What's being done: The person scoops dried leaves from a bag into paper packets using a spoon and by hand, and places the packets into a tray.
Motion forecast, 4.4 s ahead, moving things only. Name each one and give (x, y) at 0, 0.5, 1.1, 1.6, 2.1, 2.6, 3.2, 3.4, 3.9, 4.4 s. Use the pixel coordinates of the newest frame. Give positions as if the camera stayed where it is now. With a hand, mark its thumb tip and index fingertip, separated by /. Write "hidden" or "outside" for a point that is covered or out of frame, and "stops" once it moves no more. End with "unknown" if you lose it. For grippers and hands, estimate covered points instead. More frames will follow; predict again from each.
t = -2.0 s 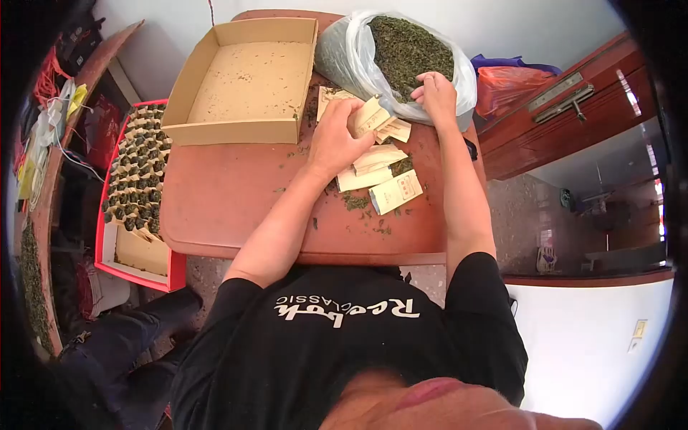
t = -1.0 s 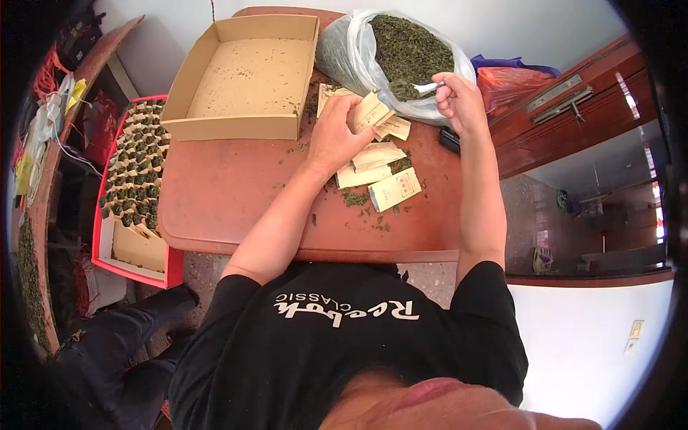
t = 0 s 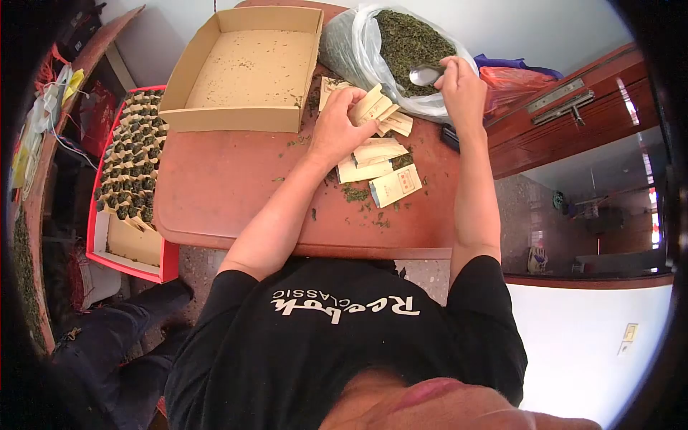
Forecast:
metal spoon: (428, 75) (409, 83) (425, 79) (397, 91) (395, 94) (448, 122) (445, 126) (443, 127) (424, 130) (421, 132)
tan paper packet: (371, 105) (369, 104) (368, 103) (367, 104) (373, 105) (356, 121) (132, 237) (143, 226) (143, 216) (144, 220)
left hand: (375, 122)/(364, 99) (374, 120)/(365, 95) (372, 121)/(361, 92) (374, 121)/(361, 93) (375, 121)/(364, 92) (358, 148)/(342, 107) (141, 234)/(125, 231) (151, 229)/(135, 225) (155, 210)/(133, 204) (152, 224)/(129, 216)
right hand: (450, 62)/(443, 61) (433, 75)/(421, 75) (455, 76)/(442, 73) (418, 89)/(411, 87) (412, 114)/(411, 106) (483, 133)/(473, 123) (480, 135)/(470, 126) (478, 135)/(469, 126) (458, 132)/(449, 124) (455, 133)/(445, 124)

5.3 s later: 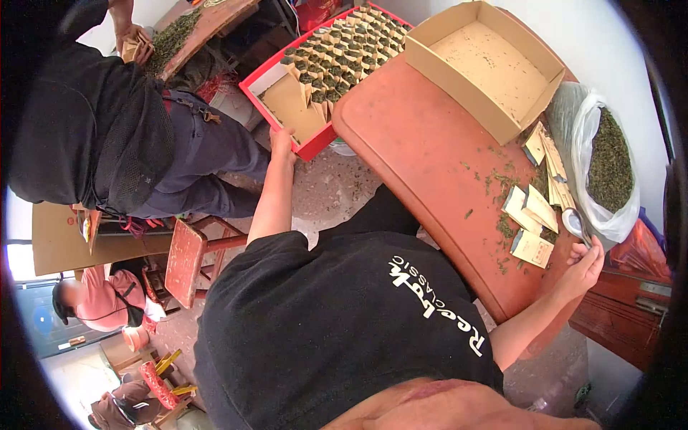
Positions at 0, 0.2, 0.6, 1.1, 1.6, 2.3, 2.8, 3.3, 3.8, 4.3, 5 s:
metal spoon: (575, 226) (574, 225) (573, 226) (575, 228) (575, 228) (571, 223) (591, 235) (598, 237) (589, 230) (578, 233) (584, 229)
tan paper packet: (541, 209) (541, 209) (541, 209) (541, 209) (541, 209) (550, 206) (567, 212) (563, 202) (562, 206) (558, 212) (558, 210)
red cardboard tray: (324, 73) (324, 72) (327, 71) (331, 65) (341, 60) stops
left hand: (291, 128)/(285, 117) (295, 126)/(288, 114) (300, 121)/(293, 112) (290, 105)/(267, 90) (520, 206)/(538, 179) (552, 218)/(572, 178) (560, 223)/(581, 208) (555, 209)/(577, 194) (552, 211)/(573, 194) (550, 214)/(569, 201) (551, 215)/(567, 198)
right hand: (597, 247)/(594, 235) (596, 247)/(594, 235) (595, 245)/(592, 234) (594, 248)/(591, 236) (591, 244)/(587, 234) (582, 237)/(579, 229) (597, 257)/(597, 245) (601, 270)/(604, 258) (592, 255)/(591, 245) (593, 249)/(587, 238) (601, 258)/(597, 243)

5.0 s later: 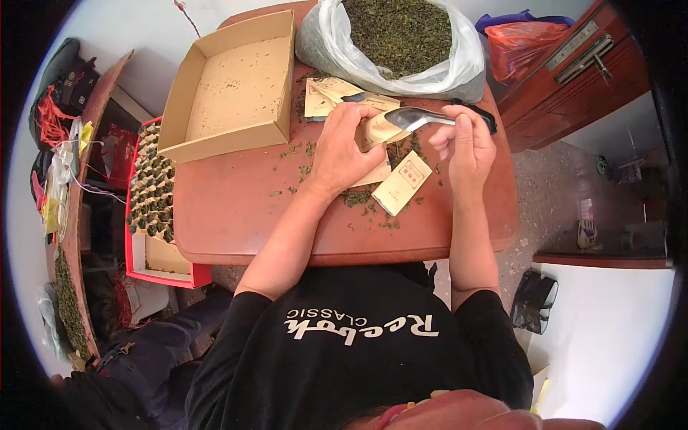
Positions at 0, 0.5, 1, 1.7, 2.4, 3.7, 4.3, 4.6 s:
metal spoon: (415, 118) (416, 102) (372, 45) (409, 60) (416, 52) (402, 63) (393, 55) (392, 58)
tan paper packet: (384, 128) (382, 124) (379, 118) (370, 110) stops
left hand: (376, 144)/(372, 114) (376, 141)/(367, 113) (374, 137)/(363, 109) (368, 128)/(353, 103) stops
right hand: (463, 116)/(445, 109) (472, 92)/(450, 87) (389, 30)/(379, 31) (419, 38)/(414, 41) (435, 42)/(422, 42) (432, 36)/(420, 37) (407, 38)/(398, 42) (408, 41)/(396, 46)

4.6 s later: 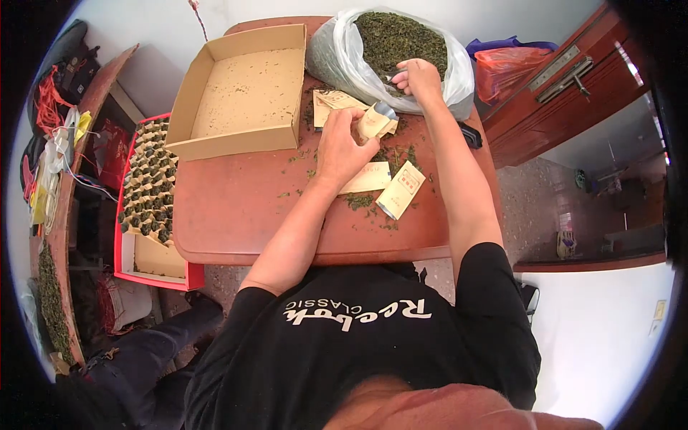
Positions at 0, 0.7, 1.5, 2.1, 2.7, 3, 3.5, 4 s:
metal spoon: (394, 77) (424, 84) (402, 106) (421, 83) (398, 84) (414, 77) (405, 99) (405, 91)
right hand: (410, 63)/(398, 67) (445, 70)/(432, 71) (425, 90)/(417, 86) (438, 64)/(433, 67) (421, 72)/(410, 74) (438, 69)/(427, 68) (436, 78)/(423, 83) (433, 85)/(424, 79)

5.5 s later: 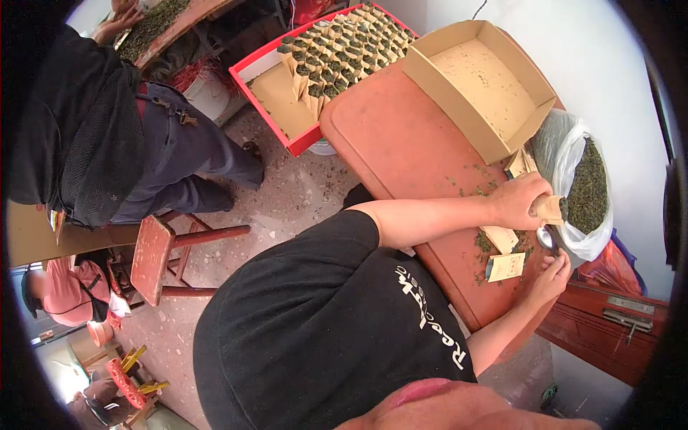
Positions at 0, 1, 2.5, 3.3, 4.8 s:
tan paper packet: (548, 209) (460, 109) (288, 62) (288, 63) (307, 66)
left hand: (538, 220)/(545, 197) (453, 132)/(439, 90) (289, 59)/(277, 58) (284, 62)/(280, 65) unknown

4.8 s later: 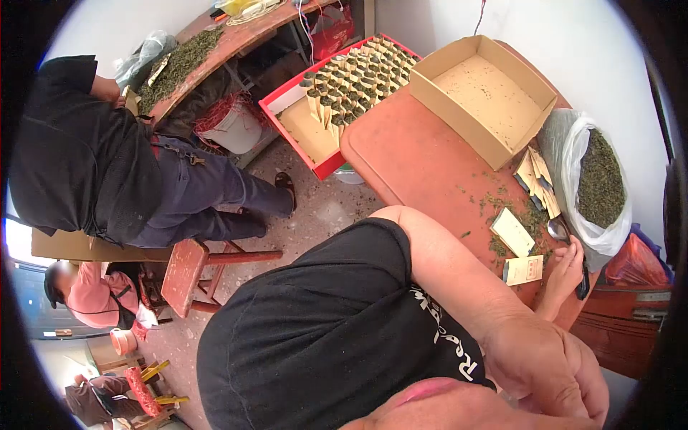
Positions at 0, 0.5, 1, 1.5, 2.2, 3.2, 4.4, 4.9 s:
metal spoon: (560, 231) (561, 233) (564, 241) (566, 241) (571, 245) (579, 243) (570, 251) (571, 248)
tan paper packet: hidden hidden (532, 165) (532, 165) (541, 180) (539, 214) (540, 229) (539, 224)
right hand: (573, 246)/(572, 235) (574, 247)/(573, 237) (574, 256)/(576, 243) (575, 252)/(575, 244) (579, 255)/(580, 248) (588, 264)/(585, 255) stops

